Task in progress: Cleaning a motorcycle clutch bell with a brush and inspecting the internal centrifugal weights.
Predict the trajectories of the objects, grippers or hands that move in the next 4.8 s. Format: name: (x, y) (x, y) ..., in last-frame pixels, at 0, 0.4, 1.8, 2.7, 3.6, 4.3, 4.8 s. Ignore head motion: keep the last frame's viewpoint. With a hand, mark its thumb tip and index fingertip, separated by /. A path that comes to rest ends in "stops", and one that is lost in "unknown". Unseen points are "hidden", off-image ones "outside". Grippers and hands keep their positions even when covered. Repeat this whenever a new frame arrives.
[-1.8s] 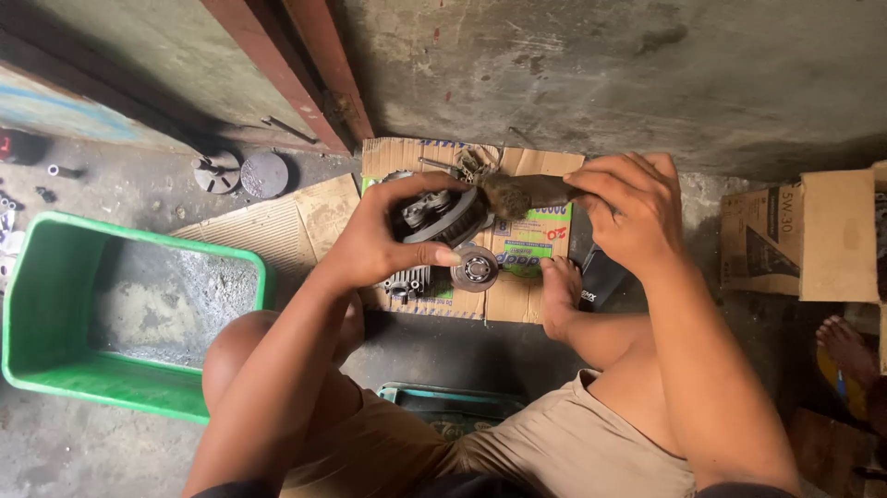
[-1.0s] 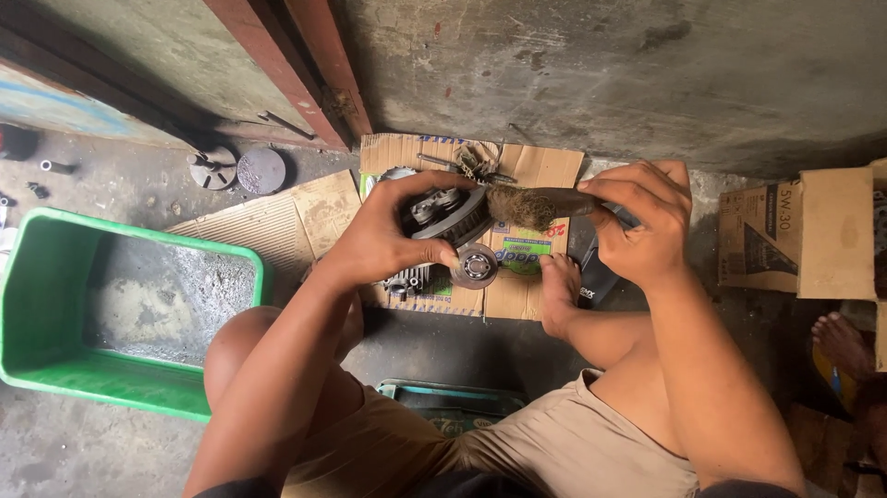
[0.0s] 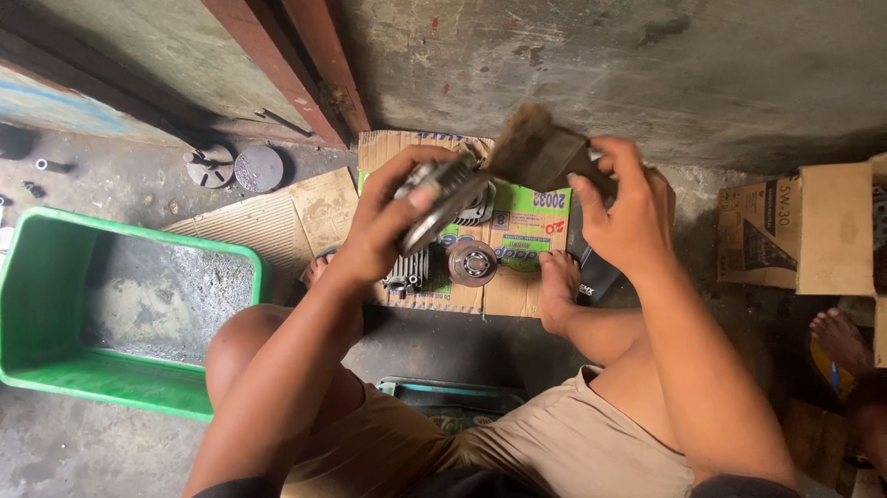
round metal clutch assembly: (441, 202) (412, 164) (412, 165) (397, 165) (393, 161) (444, 192) (422, 184)
wide paintbrush: (546, 158) (530, 172) (465, 205) (489, 206) (466, 241) (510, 189) (496, 229)
left hand: (435, 200)/(459, 155) (371, 146)/(407, 116) (366, 126)/(396, 127) (342, 132)/(399, 123) (334, 125)/(374, 104) (459, 178)/(449, 129) (388, 148)/(420, 117)
right hand: (579, 176)/(596, 148) (546, 207)/(559, 168) (492, 232)/(496, 223) (513, 230)/(509, 212) (506, 246)/(485, 230) (537, 212)/(533, 201) (524, 231)/(514, 217)

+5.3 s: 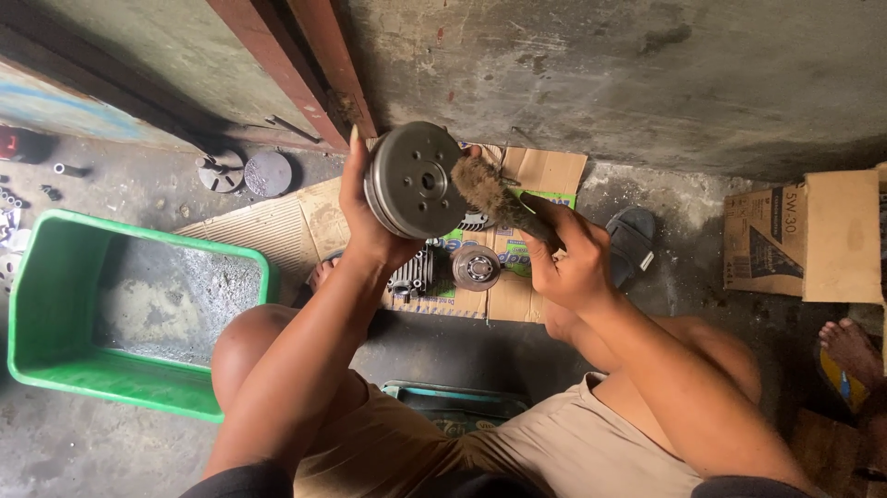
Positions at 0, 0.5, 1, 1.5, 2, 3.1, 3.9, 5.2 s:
round metal clutch assembly: (416, 180) (428, 190) (424, 191) (424, 196) (432, 199) (436, 202) (441, 200) (418, 174)
wide paintbrush: (504, 202) (494, 201) (476, 231) (487, 213) (476, 231) (478, 211) (494, 193) (473, 220)
left hand: (351, 141)/(413, 126) (384, 156)/(452, 124) (377, 154)/(432, 130) (391, 165)/(441, 129) (408, 167)/(453, 137) (424, 161)/(447, 162) (424, 158)/(451, 151) (376, 144)/(408, 126)
right hand: (528, 219)/(529, 205) (520, 222)/(513, 196) (519, 240)/(501, 223) (525, 230)/(504, 201) (513, 240)/(496, 219) (508, 232)/(494, 210) (514, 218)/(508, 206) (503, 234)/(495, 214)

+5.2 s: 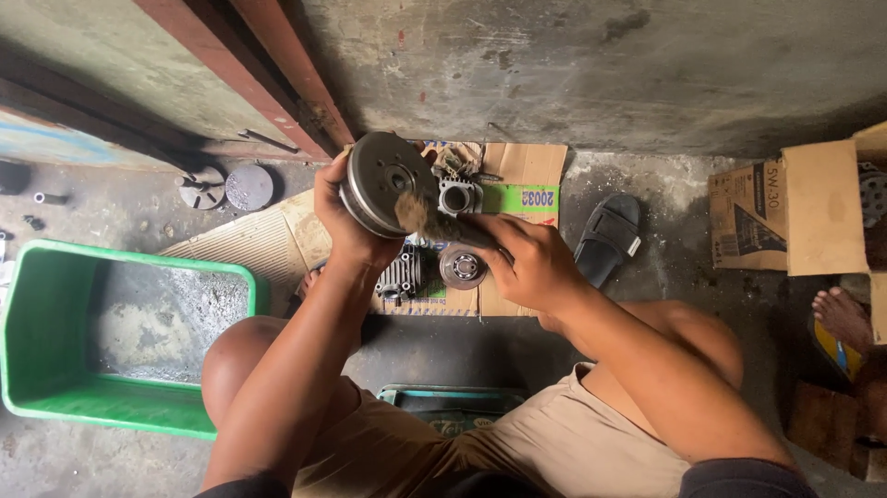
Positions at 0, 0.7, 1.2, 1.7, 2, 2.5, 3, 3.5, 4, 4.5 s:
round metal clutch assembly: (388, 184) (441, 208) (491, 168) (439, 178) (424, 169) (390, 165) (412, 174) (427, 182) (429, 193) (428, 202)
wide paintbrush: (445, 225) (501, 164) (568, 148) (452, 265) (466, 224) (468, 218) (478, 209) (509, 177) (510, 182) (492, 205)
left hand: (342, 157)/(374, 137) (395, 185)/(423, 181) (438, 154)/(460, 162) (399, 141)/(439, 145) (376, 132)/(423, 125) (332, 132)/(378, 121) (367, 135)/(405, 122) (390, 146)/(427, 112) (413, 166)/(439, 118) (426, 188)/(450, 128)
right hand: (477, 238)/(467, 218) (479, 213)/(486, 229) (508, 186)/(539, 224) (458, 253)/(473, 209) (488, 224)/(473, 203) (524, 238)/(480, 195) (505, 223)/(500, 201) (542, 196)/(537, 178) (569, 203)/(541, 179) (561, 207)/(521, 196)

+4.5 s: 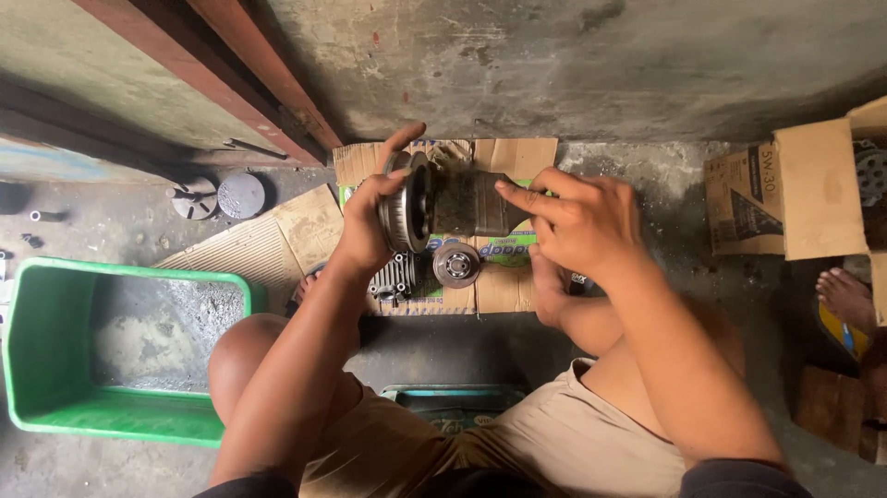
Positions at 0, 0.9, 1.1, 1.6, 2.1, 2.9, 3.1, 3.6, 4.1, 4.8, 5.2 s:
round metal clutch assembly: (406, 202) (412, 205) (413, 207) (411, 207) (407, 200) (386, 183) (384, 180) (387, 181) (370, 176) (380, 193) (399, 209)
wide paintbrush: (474, 202) (482, 180) (483, 175) (484, 149) (478, 158) (454, 191) (460, 186) (490, 166) (458, 204) (453, 203) (464, 179)
left hand: (402, 188)/(426, 126) (407, 191)/(438, 133) (409, 191)/(434, 130) (398, 179)/(431, 132) (380, 169)/(414, 123) (344, 149)/(390, 111) (338, 151)/(385, 109) (334, 151)/(390, 106) (319, 151)/(366, 114) (362, 158)/(381, 126) (398, 179)/(418, 131)
right hand: (543, 201)/(502, 191) (547, 190)/(513, 168) (553, 191)/(510, 162) (538, 178)/(510, 148) (523, 192)/(499, 162) (497, 208)/(473, 186) (513, 196)/(481, 176) (558, 185)/(507, 154) (526, 220)/(475, 193) (526, 202)/(473, 199) (534, 186)/(486, 168)

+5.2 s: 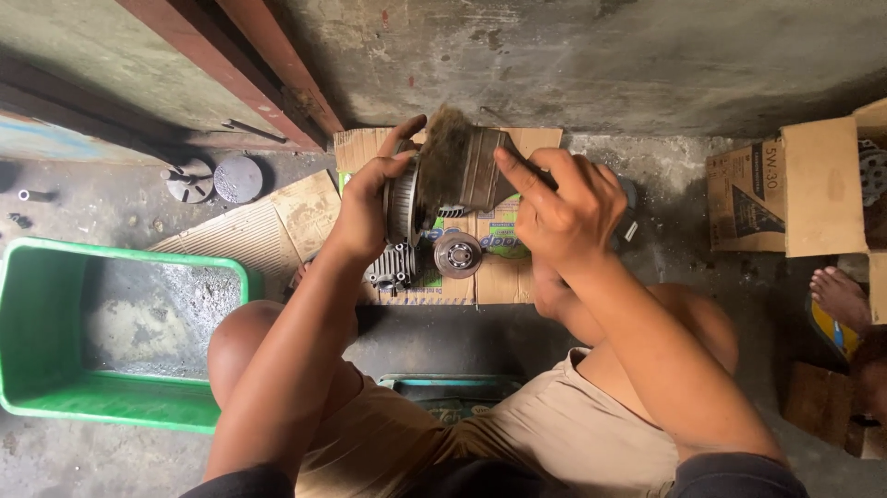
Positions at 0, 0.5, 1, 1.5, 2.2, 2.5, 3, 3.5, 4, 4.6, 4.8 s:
round metal clutch assembly: (406, 195) (402, 180) (371, 161) (415, 191) (356, 162) (351, 154) (331, 153) (323, 162) (331, 164) (334, 165) (339, 167)
wide paintbrush: hidden hidden hidden hidden (441, 165) (443, 172) (395, 196) (378, 200) (390, 193) (382, 196) (418, 176)
left hand: (407, 164)/(428, 115) (360, 152)/(403, 102) (320, 134)/(358, 102) (392, 149)/(428, 118) (304, 123)/(340, 117) (292, 107)/(325, 116) (271, 116)/(297, 115) (268, 128)/(294, 128) (283, 130)/(309, 134) (284, 128)/(312, 134) (292, 125)/(321, 134)
right hand: (546, 175)/(498, 155) (539, 177)/(508, 153) (522, 193)/(489, 172) (537, 166)/(502, 142) (537, 180)/(526, 136) (529, 182)/(523, 143) (510, 193)/(502, 157) (500, 193)/(493, 156) (504, 192)/(498, 156) (503, 189)/(496, 163) (517, 178)/(514, 149)

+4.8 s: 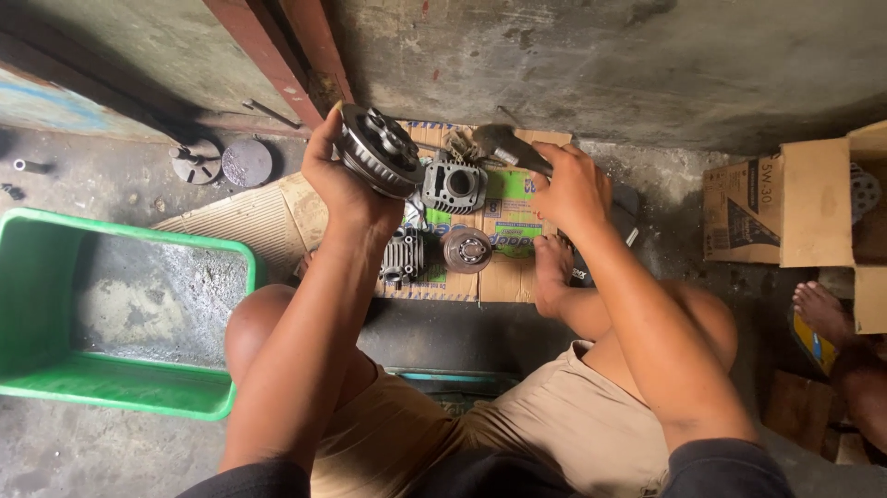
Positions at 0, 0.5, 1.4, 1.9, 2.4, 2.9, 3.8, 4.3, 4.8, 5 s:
round metal clutch assembly: (378, 151) (400, 153) (361, 142) (364, 142) (387, 148) (396, 148) (444, 140) (470, 158) (485, 175) (495, 181)
wide paintbrush: (514, 149) (496, 168) (443, 163) (461, 192) (461, 192) (461, 192) (461, 192) hidden hidden hidden
dirty khaki rag: (463, 144) (463, 144) (463, 144) (463, 144) (463, 144) (464, 144) (509, 67) (486, 160) (496, 171) (504, 155)
left hand: (338, 105)/(364, 117) (361, 109)/(379, 121) (319, 101)/(341, 105) (319, 106)/(342, 105) (350, 107)/(373, 109) (363, 111)/(380, 114) (410, 112)/(447, 77) (454, 118)/(488, 98) (480, 163)/(505, 150) (493, 145)/(507, 119)
right hand: (537, 177)/(535, 149) (518, 200)/(521, 177) (480, 208)/(475, 179) (475, 187)/(470, 181) (435, 161)/(442, 157) (436, 159)/(454, 164) (543, 67)/(558, 31) (488, 193)/(501, 106) (513, 135)/(489, 90) (509, 119)/(520, 74)

